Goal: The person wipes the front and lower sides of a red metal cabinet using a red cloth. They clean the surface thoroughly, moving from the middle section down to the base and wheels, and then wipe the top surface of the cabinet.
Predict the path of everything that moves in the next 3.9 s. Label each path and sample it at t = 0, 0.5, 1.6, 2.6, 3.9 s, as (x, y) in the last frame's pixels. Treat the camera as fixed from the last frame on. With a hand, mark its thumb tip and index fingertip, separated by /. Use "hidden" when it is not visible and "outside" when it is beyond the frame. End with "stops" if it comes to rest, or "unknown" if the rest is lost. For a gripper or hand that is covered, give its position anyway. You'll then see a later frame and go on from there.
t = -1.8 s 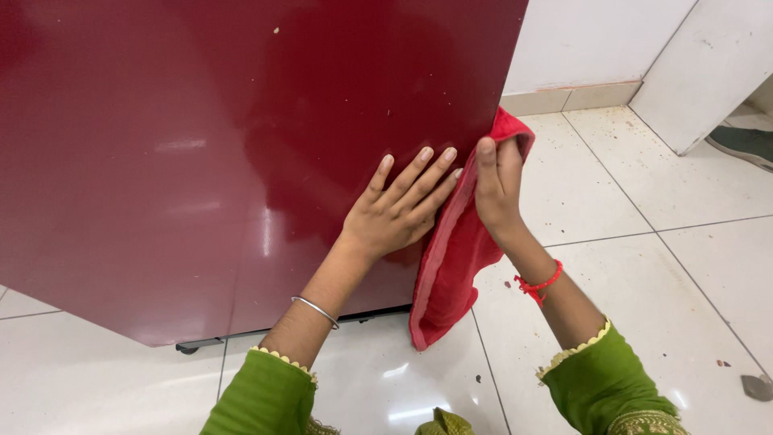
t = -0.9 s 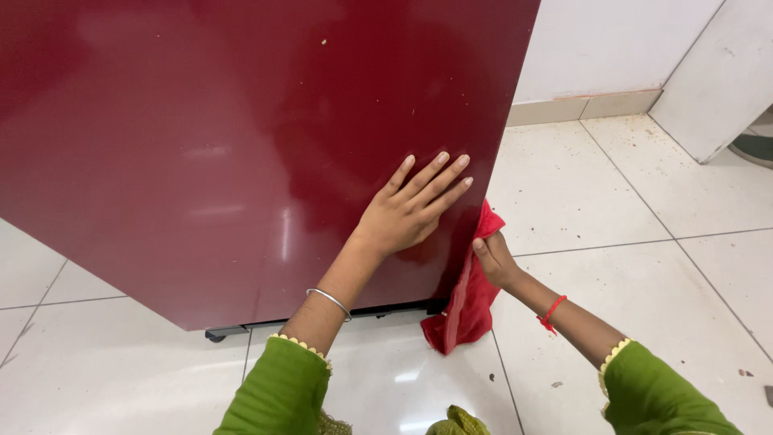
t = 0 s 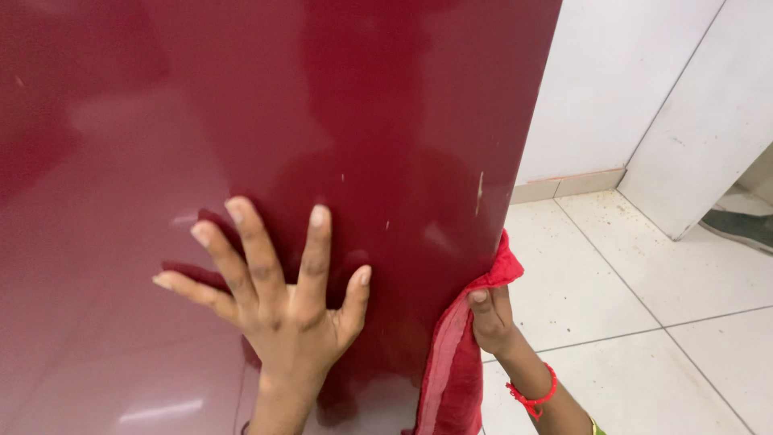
red cloth: (457, 350) (502, 193) hidden outside hidden
left hand: (365, 255)/(320, 198) (432, 313)/(417, 273) unknown
right hand: (480, 293)/(472, 249) (531, 60)/(508, 54) unknown

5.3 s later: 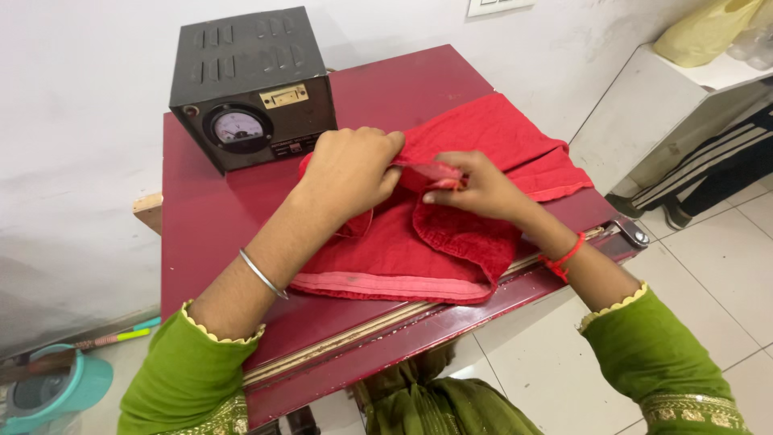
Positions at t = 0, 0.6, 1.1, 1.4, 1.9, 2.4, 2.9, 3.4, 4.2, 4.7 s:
red cloth: (447, 205) (452, 218) (524, 259) (615, 380) outside outside outside outside outside outside
left hand: (392, 168)/(384, 158) (384, 209)/(389, 194) (335, 244)/(339, 238) outside/(530, 393) (406, 396)/(421, 380) outside outside outside outside outside/(386, 424)
right hand: (432, 198)/(446, 183) (490, 227)/(468, 204) (743, 267)/(720, 242) outside outside outside (709, 434)/outside outside outside/(522, 416) (528, 421)/(522, 402)

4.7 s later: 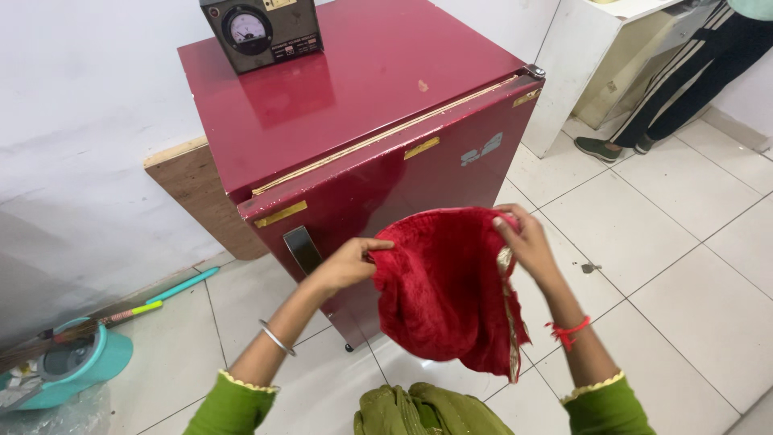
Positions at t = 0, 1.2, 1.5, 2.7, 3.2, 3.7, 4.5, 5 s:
red cloth: (447, 288) (488, 297) (476, 287) (485, 201) (404, 146) (304, 88) (370, 116) (354, 109)
left hand: (371, 271)/(394, 247) (453, 283)/(466, 243) (432, 273)/(466, 258) (494, 187)/(495, 168) (278, 69)/(280, 67) (147, 76)/(158, 65) (337, 100)/(333, 77) (361, 156)/(346, 115)
right hand: (496, 220)/(491, 213) (508, 251)/(490, 237) (508, 233)/(502, 220) (435, 268)/(495, 229) (521, 207)/(516, 196) (491, 67)/(466, 55) (458, 92)/(461, 73) (387, 50)/(371, 6)

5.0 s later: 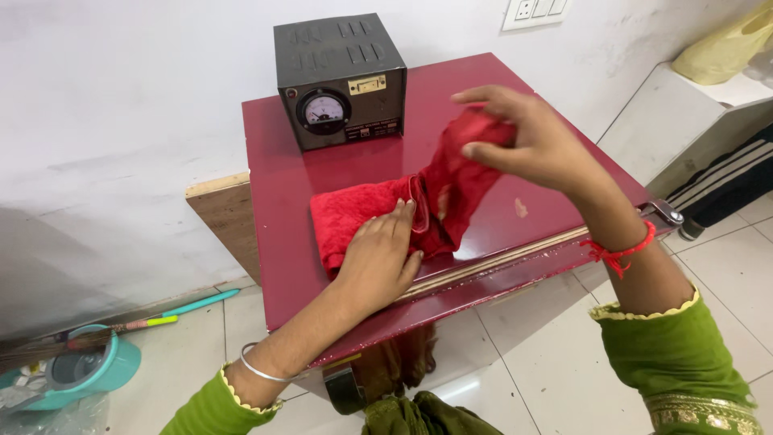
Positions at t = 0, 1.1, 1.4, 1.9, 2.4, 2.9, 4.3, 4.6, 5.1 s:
red cloth: (417, 205) (515, 179) (534, 196) (533, 172) (486, 137) (461, 112) (396, 98) (373, 99) (437, 94)
left hand: (416, 252)/(405, 204) (474, 302)/(475, 258) (525, 251)/(517, 227) (540, 197)/(516, 172) (494, 202)/(472, 190) (570, 176)/(515, 177) (571, 234)/(542, 235) (576, 208)/(565, 213) (510, 171)/(500, 181)
right hand: (469, 152)/(458, 99) (491, 204)/(471, 161) (539, 242)/(504, 206) (527, 193)/(494, 165) (490, 150)/(462, 132) (463, 119)/(441, 109) (383, 96)/(368, 91) (362, 100)/(341, 100) (435, 101)/(412, 102)

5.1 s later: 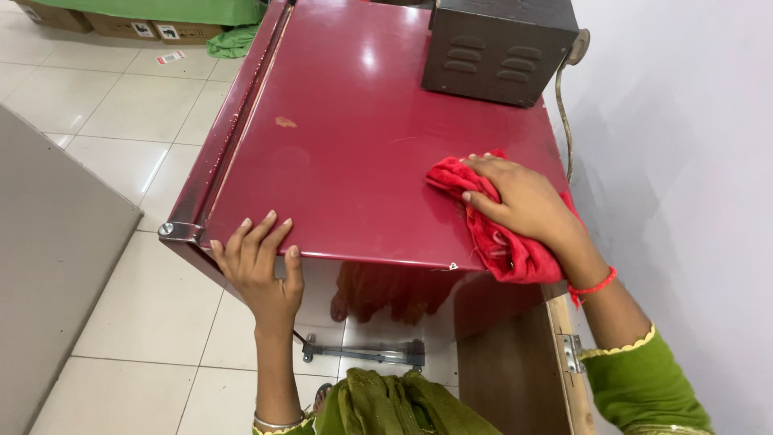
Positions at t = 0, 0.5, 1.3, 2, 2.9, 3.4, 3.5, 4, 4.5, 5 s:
red cloth: (501, 220) (552, 261) (456, 256) (235, 204) (315, 279) (484, 266) (520, 267) (560, 280) (474, 302) (435, 292)
left hand: (296, 242)/(290, 222) (296, 251)/(295, 233) (282, 262)/(275, 243) (167, 205)/(206, 170) (187, 219)/(206, 200) (329, 233)/(329, 222) (372, 221)/(367, 209) (371, 207)/(365, 207) (366, 206)/(360, 209) (386, 256)/(385, 231)
right hand: (469, 193)/(471, 161) (527, 257)/(530, 219) (443, 260)/(457, 232) (199, 207)/(218, 173) (293, 284)/(293, 265) (473, 273)/(491, 234) (514, 273)/(530, 237) (555, 284)/(593, 251) (453, 302)/(471, 284) (414, 295)/(442, 274)

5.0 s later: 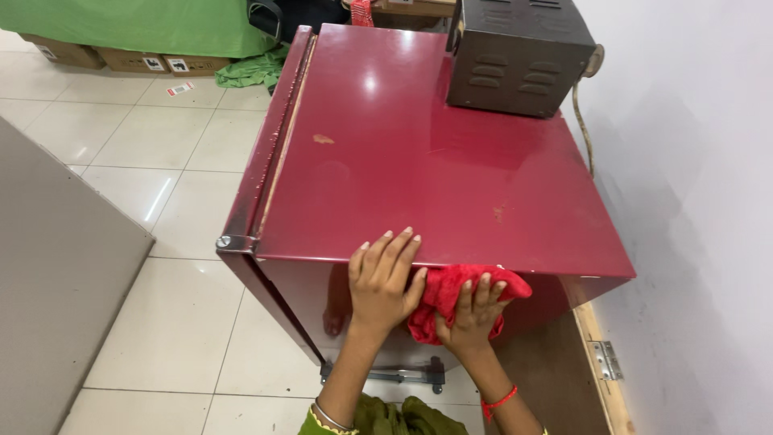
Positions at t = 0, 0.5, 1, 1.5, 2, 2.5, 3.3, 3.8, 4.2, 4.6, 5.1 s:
red cloth: (463, 300) (341, 260) (276, 268) (355, 304) (333, 271) (416, 276) (575, 280) (501, 264) (451, 282) (429, 315) (326, 276)
left hand: (419, 263)/(416, 239) (227, 256)/(225, 242) (183, 247)/(183, 231) (226, 246)/(228, 235) (226, 273)/(224, 261) (351, 271)/(353, 261) (398, 241)/(397, 238) (391, 243)/(391, 234) (391, 258)/(390, 239) (297, 243)/(279, 211) (268, 227)/(267, 203)
right hand: (441, 306)/(469, 281) (318, 269)/(320, 223) (253, 274)/(242, 244) (339, 308)/(336, 289) (313, 275)/(321, 232) (403, 281)/(407, 246) (543, 278)/(600, 252) (488, 243)/(497, 210) (425, 291)/(431, 257) (402, 324)/(370, 316) (293, 274)/(278, 257)

